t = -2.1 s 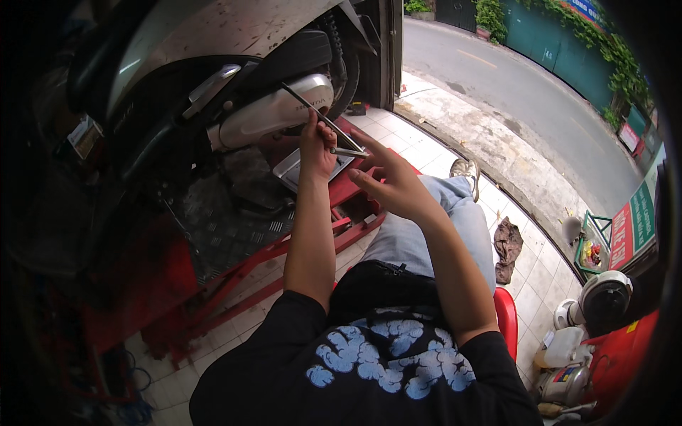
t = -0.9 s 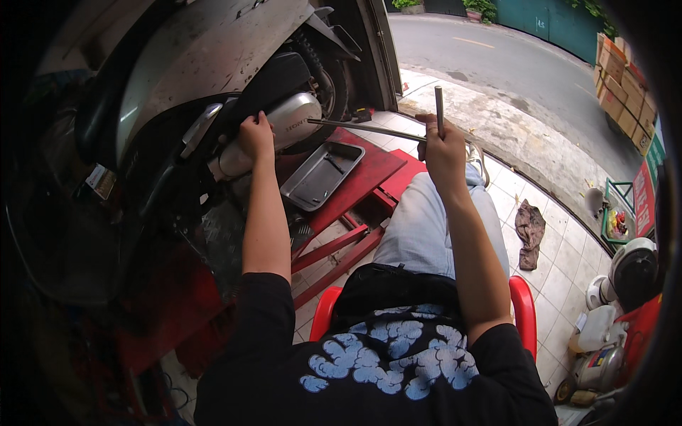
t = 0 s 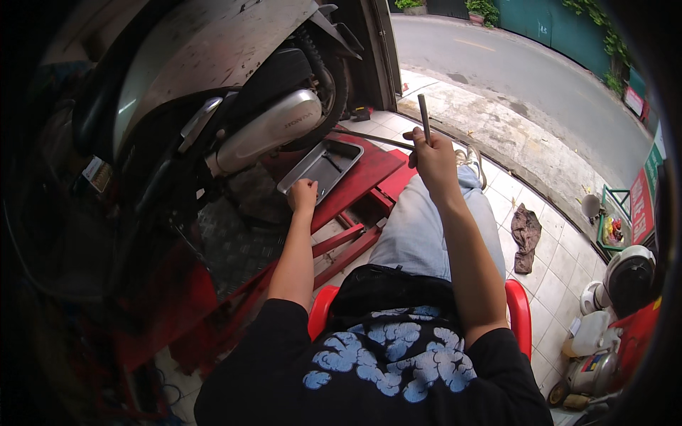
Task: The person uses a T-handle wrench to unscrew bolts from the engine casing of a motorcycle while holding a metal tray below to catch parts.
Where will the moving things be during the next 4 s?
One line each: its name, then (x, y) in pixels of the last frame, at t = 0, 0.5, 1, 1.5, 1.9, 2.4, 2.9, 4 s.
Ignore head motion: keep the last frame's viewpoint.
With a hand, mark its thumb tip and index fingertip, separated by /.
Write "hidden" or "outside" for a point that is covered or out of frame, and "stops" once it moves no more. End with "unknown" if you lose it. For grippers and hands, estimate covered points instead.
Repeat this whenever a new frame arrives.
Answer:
metal T-handle wrench: (392, 143) (331, 170) (294, 196) (288, 203) (288, 211) (288, 203) (296, 203) (300, 193)
left hand: (317, 180)/(313, 183) (287, 160)/(301, 155) (262, 170)/(275, 161) (258, 170)/(267, 169) (258, 170)/(265, 176) (258, 171)/(267, 176) (264, 171)/(267, 172) (264, 167)/(266, 165)
right hand: (416, 127)/(407, 141) (347, 153)/(337, 169) (305, 188)/(297, 195) (288, 210)/(285, 203) (284, 226)/(284, 207) (288, 219)/(283, 199) (309, 233)/(298, 217) (312, 198)/(302, 195)

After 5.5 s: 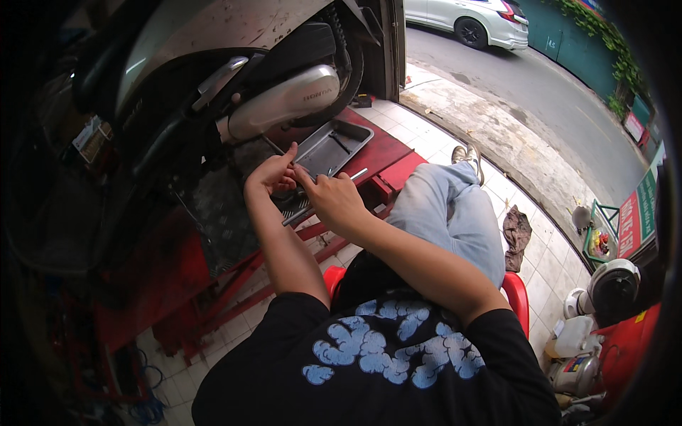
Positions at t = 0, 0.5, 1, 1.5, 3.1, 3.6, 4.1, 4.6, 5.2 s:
metal T-handle wrench: (302, 170) (309, 164) (314, 180) (313, 178) (302, 180) (309, 176) stops
left hand: (294, 144)/(301, 169) (297, 145)/(295, 156) (293, 169)/(314, 162) (299, 170)/(320, 166) (278, 162)/(298, 154) (289, 165)/(312, 161) (287, 164)/(308, 157) (282, 162)/(302, 156) (283, 159)/(302, 151)
right hand: (316, 197)/(302, 167) (308, 224)/(305, 215) (311, 228)/(295, 215) (309, 228)/(287, 211) (323, 197)/(332, 178) (309, 227)/(297, 207) (328, 238)/(325, 224) (336, 232)/(330, 215) (334, 209)/(329, 168)

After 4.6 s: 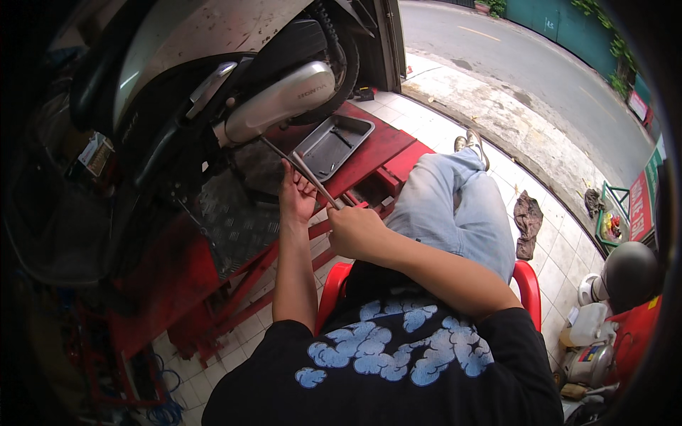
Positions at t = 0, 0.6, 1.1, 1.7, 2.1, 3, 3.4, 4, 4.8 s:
metal T-handle wrench: (304, 174) (306, 169) (312, 173) (313, 173) (319, 177) (313, 178) (318, 177) (305, 173) (329, 159)
left hand: (281, 163)/(301, 155) (281, 159)/(300, 150) (284, 160)/(303, 151) (283, 159)/(302, 150) (287, 162)/(304, 152) (289, 168)/(310, 162) (301, 171)/(321, 164) (290, 167)/(311, 159) (275, 146)/(285, 149)
right hand: (336, 229)/(330, 212) (332, 206)/(324, 165) (350, 209)/(343, 184) (355, 213)/(346, 191) (344, 232)/(316, 206) (341, 223)/(337, 215) (332, 232)/(303, 195) (318, 224)/(313, 185) (337, 186)/(339, 182)

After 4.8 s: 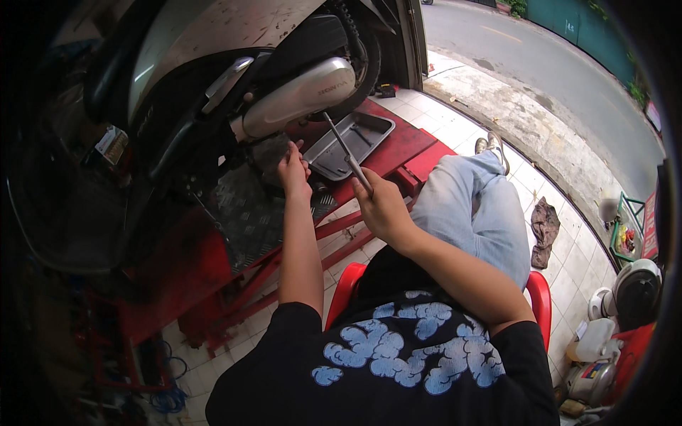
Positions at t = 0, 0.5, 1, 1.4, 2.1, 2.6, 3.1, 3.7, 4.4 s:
metal T-handle wrench: (350, 158) (358, 158) (361, 161) (361, 161) (358, 148) (360, 145) (353, 154) (353, 154) (354, 148)
left hand: (295, 141)/(305, 144) (282, 128)/(274, 134) (293, 137)/(295, 143) (341, 167)/(331, 170) (323, 125)/(334, 120) (325, 125)/(340, 117) (326, 126)/(341, 127) (320, 125)/(336, 127) (341, 133)/(360, 148)
right hand: (356, 186)/(359, 181) (362, 178)/(367, 189) (363, 178)/(366, 190) (364, 172)/(365, 184) (355, 151)/(353, 163) (359, 155)/(359, 164) (367, 167)/(360, 151) (358, 177)/(376, 192) (376, 170)/(365, 148)

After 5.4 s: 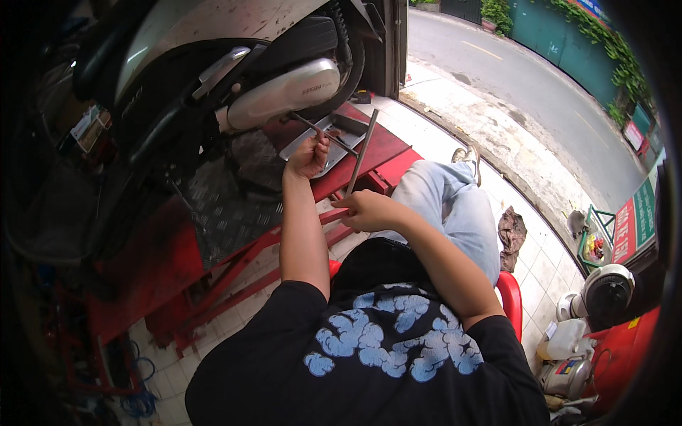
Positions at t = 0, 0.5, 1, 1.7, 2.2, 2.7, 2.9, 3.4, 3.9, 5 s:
metal T-handle wrench: (341, 144) (338, 146) (336, 145) (336, 147) (342, 149) (345, 147) (343, 148) (341, 152) (344, 150) (361, 154)
left hand: (317, 131)/(335, 133) (313, 132)/(328, 131) (314, 135)/(318, 129) (314, 134)/(324, 130) (321, 138)/(340, 142) (322, 137)/(340, 136) (316, 135)/(337, 134) (310, 134)/(328, 130) (311, 133)/(328, 128) (299, 127)/(302, 127)
right hand: (353, 212)/(338, 194) (347, 194)/(336, 163) (349, 189)/(341, 157) (347, 170)/(345, 162) (348, 192)/(339, 180) (352, 202)/(337, 169) (369, 195)/(363, 171) (372, 195)/(361, 167) (371, 193)/(363, 168) (386, 161)/(380, 153)

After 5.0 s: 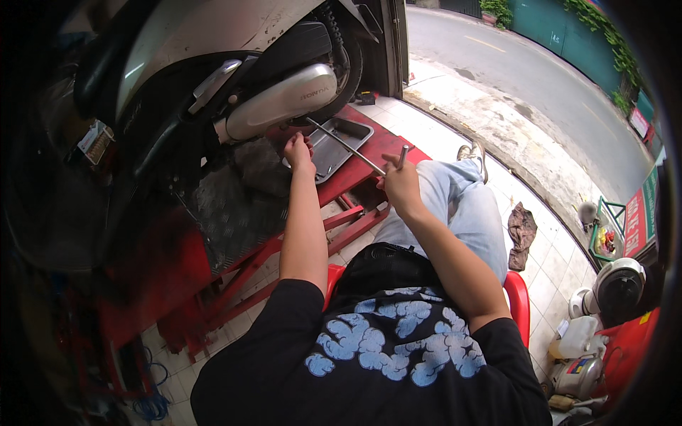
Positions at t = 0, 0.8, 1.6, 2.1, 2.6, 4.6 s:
metal T-handle wrench: (362, 158) (367, 158) (346, 161) (335, 153) (334, 153) (347, 153)
left hand: (301, 132)/(304, 132) (294, 117)/(287, 120) (295, 141)/(312, 138) (303, 130)/(312, 129) (302, 129)/(311, 128) (322, 142)/(339, 135)
right hand: (388, 164)/(382, 156) (387, 161)/(380, 156) (362, 157)/(354, 156) (345, 152)/(340, 156) (339, 171)/(337, 158) (362, 218)/(346, 194)

